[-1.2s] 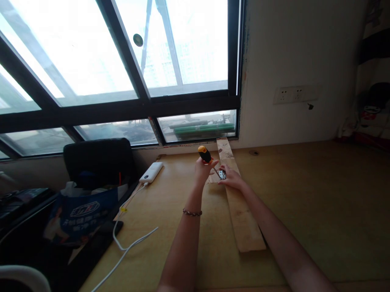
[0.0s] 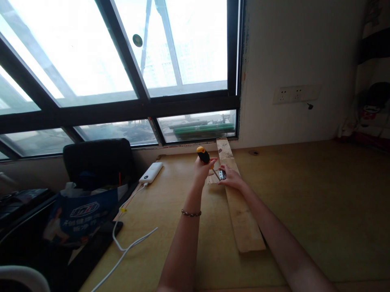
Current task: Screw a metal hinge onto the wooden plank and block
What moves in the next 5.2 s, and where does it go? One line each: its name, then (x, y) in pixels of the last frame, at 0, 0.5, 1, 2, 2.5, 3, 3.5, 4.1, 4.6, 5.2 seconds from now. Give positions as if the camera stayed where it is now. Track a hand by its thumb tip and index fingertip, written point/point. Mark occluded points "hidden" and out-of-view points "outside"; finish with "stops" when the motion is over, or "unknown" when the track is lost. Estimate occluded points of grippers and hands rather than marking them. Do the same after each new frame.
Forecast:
yellow and black screwdriver: (207, 160) (202, 160) (207, 160) (215, 159) (212, 158) (215, 161) (212, 161) (208, 158) (211, 159) (213, 159)
left hand: (217, 160)/(209, 157) (209, 157)/(204, 155) (216, 158)/(211, 156) (224, 162)/(218, 158) (219, 163)/(213, 157) (225, 163)/(214, 154) (222, 161)/(211, 156) (216, 160)/(210, 157) (218, 161)/(213, 158) (220, 162)/(214, 158)
right hand: (219, 185)/(220, 167) (219, 185)/(219, 165) (226, 180)/(225, 165) stops

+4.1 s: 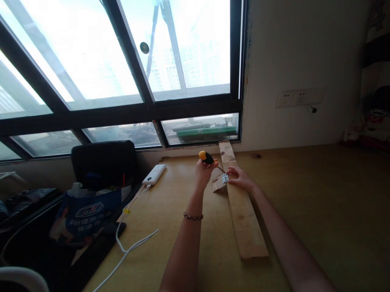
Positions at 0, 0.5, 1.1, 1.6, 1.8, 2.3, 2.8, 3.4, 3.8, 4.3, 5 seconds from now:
yellow and black screwdriver: (211, 161) (214, 163) (215, 162) (212, 163) (213, 164) (196, 158) (199, 160) (208, 162) stops
left hand: (218, 163)/(213, 160) (221, 165)/(216, 161) (222, 165)/(216, 161) (221, 165)/(212, 156) (221, 166)/(214, 158) (205, 158)/(197, 155) (207, 162)/(200, 158) (215, 164)/(208, 162) (215, 164)/(208, 162) unknown
right hand: (229, 182)/(228, 168) (229, 182)/(228, 168) (229, 182)/(227, 168) (229, 182)/(227, 168) (229, 182)/(227, 169) (228, 182)/(227, 168) (222, 189)/(221, 168) stops

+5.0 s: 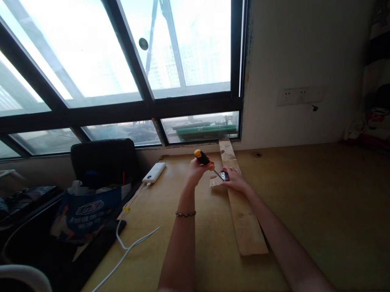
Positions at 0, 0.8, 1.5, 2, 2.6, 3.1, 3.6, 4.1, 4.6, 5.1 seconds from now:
yellow and black screwdriver: (207, 162) (207, 161) (210, 165) (214, 166) (210, 165) (225, 205) (268, 291) (301, 218) (294, 202) (294, 202)
left hand: (214, 166)/(209, 159) (215, 165)/(210, 159) (216, 170)/(215, 162) (214, 174)/(218, 166) (211, 172)/(215, 164) (225, 202)/(233, 199) (264, 290)/(281, 283) (228, 259)/(222, 237) (231, 261)/(233, 254) (229, 263)/(232, 257)
right hand: (221, 184)/(221, 170) (221, 184)/(221, 170) (221, 185)/(221, 170) (221, 184)/(222, 170) (222, 185)/(222, 169) (235, 179)/(232, 173) (277, 284)/(256, 268) (295, 224)/(292, 223) (295, 208)/(297, 202) (294, 208)/(297, 202)

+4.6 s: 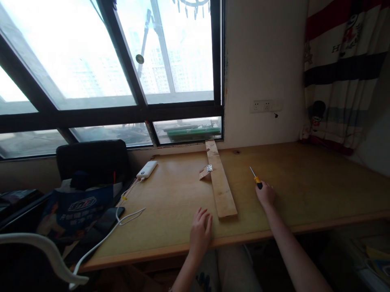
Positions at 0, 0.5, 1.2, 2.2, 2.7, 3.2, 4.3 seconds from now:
small wooden block: (204, 173) (204, 173) (204, 173) (202, 171) (201, 168) (205, 163) (216, 165)
left hand: (210, 218)/(213, 215) (209, 219)/(212, 217) (209, 219)/(212, 217) (202, 177)/(201, 174) (204, 176)/(200, 171) (207, 174)/(205, 169) (209, 175)/(208, 170)
right hand: (258, 186)/(260, 182) (257, 186)/(260, 182) (258, 183)/(259, 180) (227, 171)/(225, 170) unknown

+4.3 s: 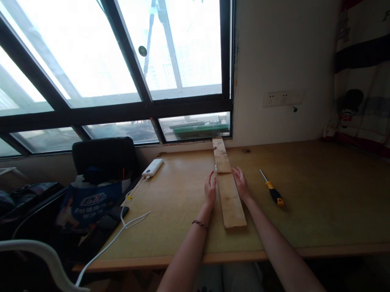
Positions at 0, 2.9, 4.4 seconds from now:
small wooden block: (224, 166) (207, 172) (208, 174)
left hand: (215, 178)/(214, 173) (201, 179)/(210, 174) (218, 181)/(218, 181)

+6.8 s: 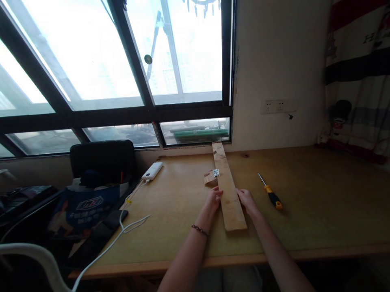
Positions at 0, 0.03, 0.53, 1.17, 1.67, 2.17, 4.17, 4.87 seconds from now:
long wooden plank: (227, 187) (227, 187) (237, 185) (285, 164) (283, 147) (283, 147) (282, 159) (282, 159)
small wooden block: (209, 177) (209, 177) (214, 173) (263, 155) (265, 142) (265, 143) (262, 150) (262, 150)
metal hinge: (216, 172) (216, 173) (224, 170) (275, 154) (275, 140) (274, 141) (272, 148) (272, 148)
left hand: (223, 192)/(221, 186) (223, 192)/(221, 186) (234, 194)/(231, 187) (287, 181)/(278, 172) (283, 165)/(277, 159) (282, 165)/(280, 161) unknown
right hand: (234, 190)/(235, 197) (234, 190)/(235, 197) (247, 194)/(246, 205) (298, 184)/(292, 192) (293, 163)/(288, 170) (292, 162)/(287, 168) (214, 195)/(208, 191) (214, 195)/(209, 191)

